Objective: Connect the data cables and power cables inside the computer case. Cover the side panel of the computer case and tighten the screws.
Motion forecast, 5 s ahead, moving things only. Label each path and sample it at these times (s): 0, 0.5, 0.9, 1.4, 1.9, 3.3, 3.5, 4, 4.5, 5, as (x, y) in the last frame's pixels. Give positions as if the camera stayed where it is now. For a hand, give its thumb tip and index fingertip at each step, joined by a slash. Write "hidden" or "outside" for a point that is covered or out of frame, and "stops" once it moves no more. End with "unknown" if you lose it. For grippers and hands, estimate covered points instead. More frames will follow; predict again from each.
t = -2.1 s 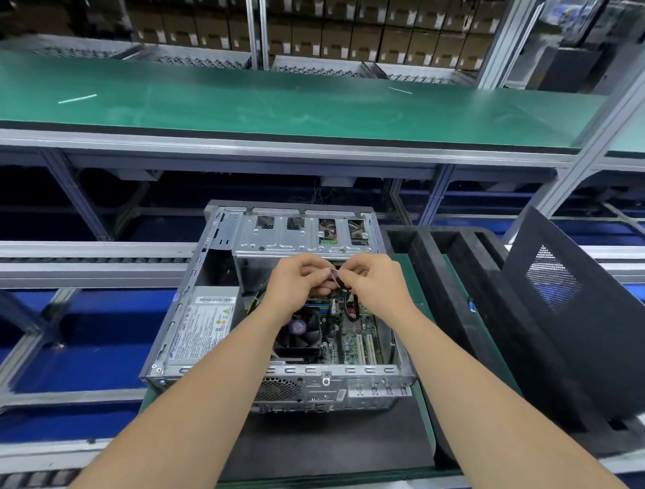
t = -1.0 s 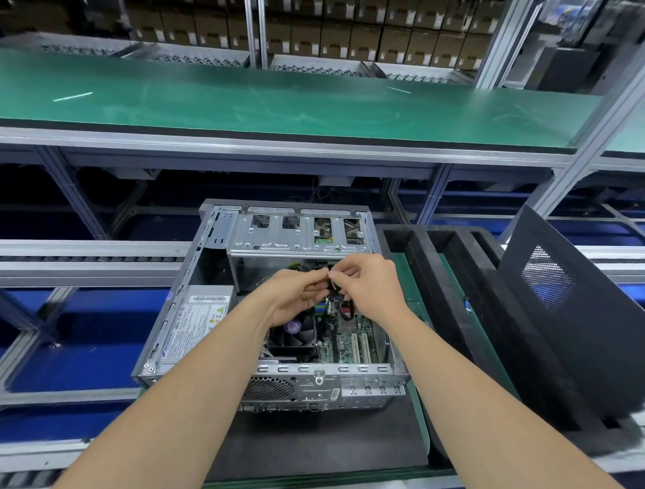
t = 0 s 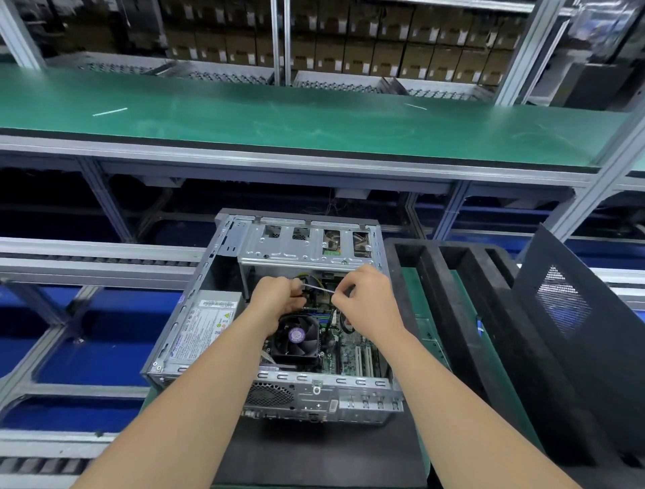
clear plastic air cushion: hidden hidden hidden hidden hidden hidden hidden (246, 206) (315, 280) (333, 283)
left hand: (294, 287)/(298, 288) (290, 294)/(297, 291) (110, 322)/(124, 316) unknown
right hand: (339, 293)/(337, 297) (306, 284)/(307, 291) (138, 308)/(132, 310) unknown

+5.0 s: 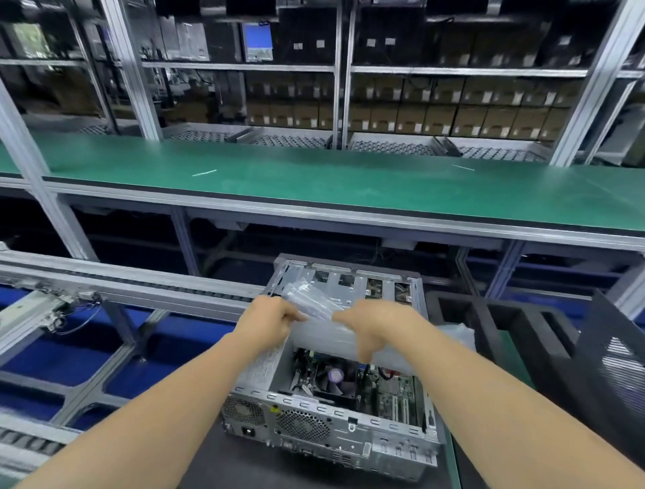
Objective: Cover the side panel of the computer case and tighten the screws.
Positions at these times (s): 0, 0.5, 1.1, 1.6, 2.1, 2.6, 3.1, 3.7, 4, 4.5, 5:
clear plastic air cushion: (373, 331) (383, 345) (356, 370) (338, 366) stops
left hand: (285, 317)/(305, 318) (302, 323)/(313, 324) (313, 341)/(324, 340) (340, 378)/(337, 341) (344, 360)/(354, 350) (381, 323)/(376, 331) (372, 345)/(373, 338) (377, 350)/(378, 355) (376, 347)/(384, 351) (349, 331)/(343, 346) (403, 315)/(416, 318)
right hand: (368, 361)/(341, 322) (345, 375)/(313, 320) (354, 391)/(349, 336) (331, 405)/(339, 343) (338, 381)/(345, 331) (381, 343)/(383, 343) (390, 344)/(389, 340) (396, 345)/(384, 343) (387, 341)/(380, 340) (362, 343)/(362, 349) (413, 339)/(409, 316)

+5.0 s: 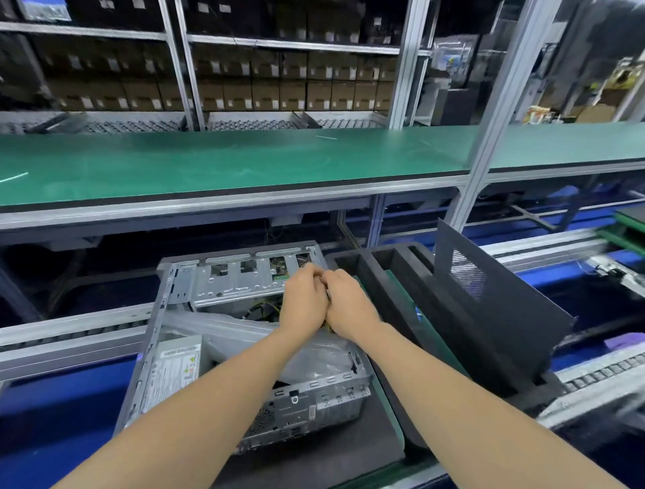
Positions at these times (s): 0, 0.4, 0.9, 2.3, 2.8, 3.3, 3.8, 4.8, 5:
dark gray vented side panel: (496, 297) (496, 297) (505, 304) (290, 225) (234, 295) (229, 336) (239, 341) stops
left hand: (314, 280)/(325, 279) (412, 278)/(420, 280) (495, 293)/(483, 294) (240, 269)/(234, 262) (195, 341)/(165, 326) (209, 396)/(181, 369) (221, 417)/(202, 388) (214, 425)/(195, 393) (212, 426)/(195, 393)
right hand: (327, 298)/(318, 279) (442, 279)/(432, 269) (518, 291)/(516, 281) (362, 227)/(351, 217) (249, 386)/(225, 312) (285, 396)/(210, 370) (298, 404)/(219, 393) (296, 416)/(213, 395) (294, 414)/(210, 396)

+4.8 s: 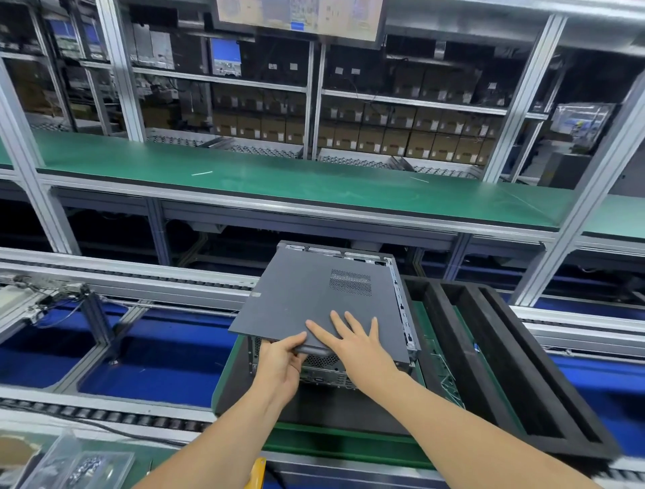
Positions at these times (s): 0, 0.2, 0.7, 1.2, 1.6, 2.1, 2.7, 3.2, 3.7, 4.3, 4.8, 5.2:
left hand: (306, 336)/(296, 317) (304, 336)/(296, 317) (318, 336)/(302, 327) (317, 343)/(302, 338) (306, 340)/(302, 348) (302, 329)/(293, 335) (298, 327)/(293, 320) (302, 331)/(295, 321) (302, 333)/(295, 324) (298, 323)/(301, 339) (257, 309)/(255, 300) (260, 299)/(257, 294)
right hand: (355, 358)/(311, 316) (354, 356)/(309, 315) (367, 357)/(322, 319) (367, 359)/(322, 326) (334, 376)/(321, 319) (322, 357)/(314, 311) (314, 350)/(312, 303) (318, 355)/(318, 306) (318, 358)/(317, 308) (322, 355)/(318, 306) (325, 354)/(324, 306) (326, 349)/(324, 302)

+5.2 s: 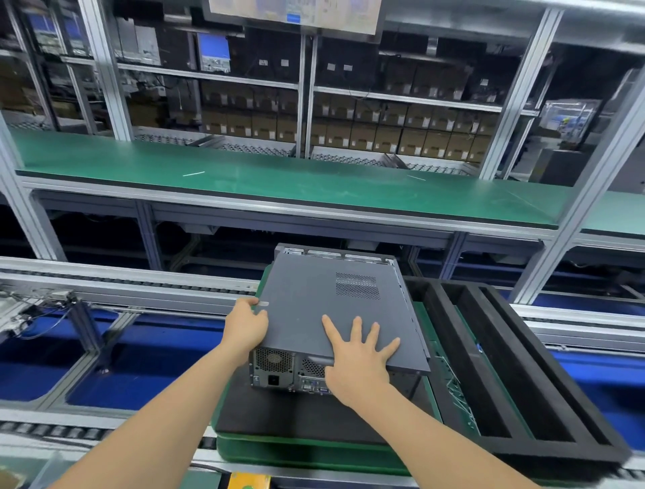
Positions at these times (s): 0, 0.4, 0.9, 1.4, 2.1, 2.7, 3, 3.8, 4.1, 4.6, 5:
left hand: (261, 307)/(257, 301) (269, 290)/(267, 305) (264, 300)/(264, 313) (265, 301)/(264, 311) (273, 305)/(265, 304) (292, 309)/(280, 286) (294, 305)/(284, 283) (313, 347)/(285, 297) (311, 346)/(285, 297) (306, 342)/(284, 302) (214, 410)/(215, 397)
right hand: (331, 358)/(329, 309) (349, 360)/(331, 304) (345, 370)/(325, 309) (346, 375)/(324, 311) (340, 370)/(327, 313) (328, 370)/(325, 311) (328, 363)/(328, 310) (376, 355)/(407, 305) (376, 352)/(409, 309) (382, 351)/(412, 311) (322, 397)/(318, 377)

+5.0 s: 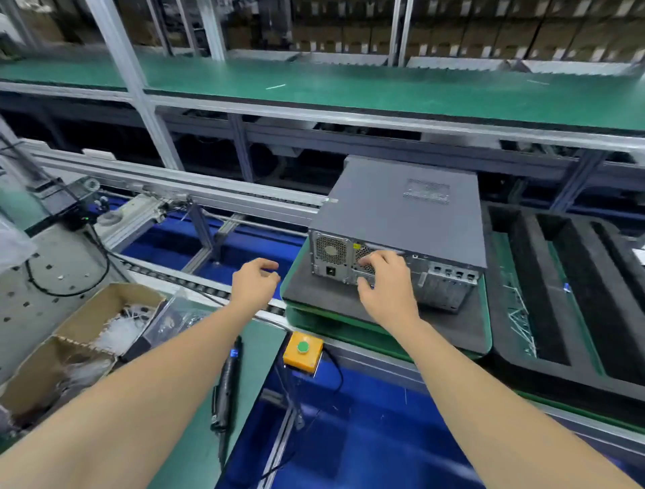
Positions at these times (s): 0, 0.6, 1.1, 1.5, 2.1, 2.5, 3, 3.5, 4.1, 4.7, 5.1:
black electric screwdriver: (226, 388) (229, 393) (249, 341) (445, 264) (565, 326) (558, 331) (563, 331) (562, 332) (561, 332) stops
left hand: (276, 277)/(278, 269) (199, 370)/(207, 361) (235, 296)/(233, 311) (443, 228)/(448, 231) (511, 295)/(529, 295) (513, 307)/(519, 305) (516, 302)/(525, 303) (520, 333)/(528, 335) (517, 329)/(526, 334) (508, 329)/(501, 295) (500, 311)/(504, 309)
right hand: (363, 282)/(363, 266) (216, 358)/(234, 350) (239, 313)/(242, 305) (457, 231)/(458, 218) (581, 296)/(571, 297) (574, 299)/(568, 299) (580, 300)/(572, 302) stops

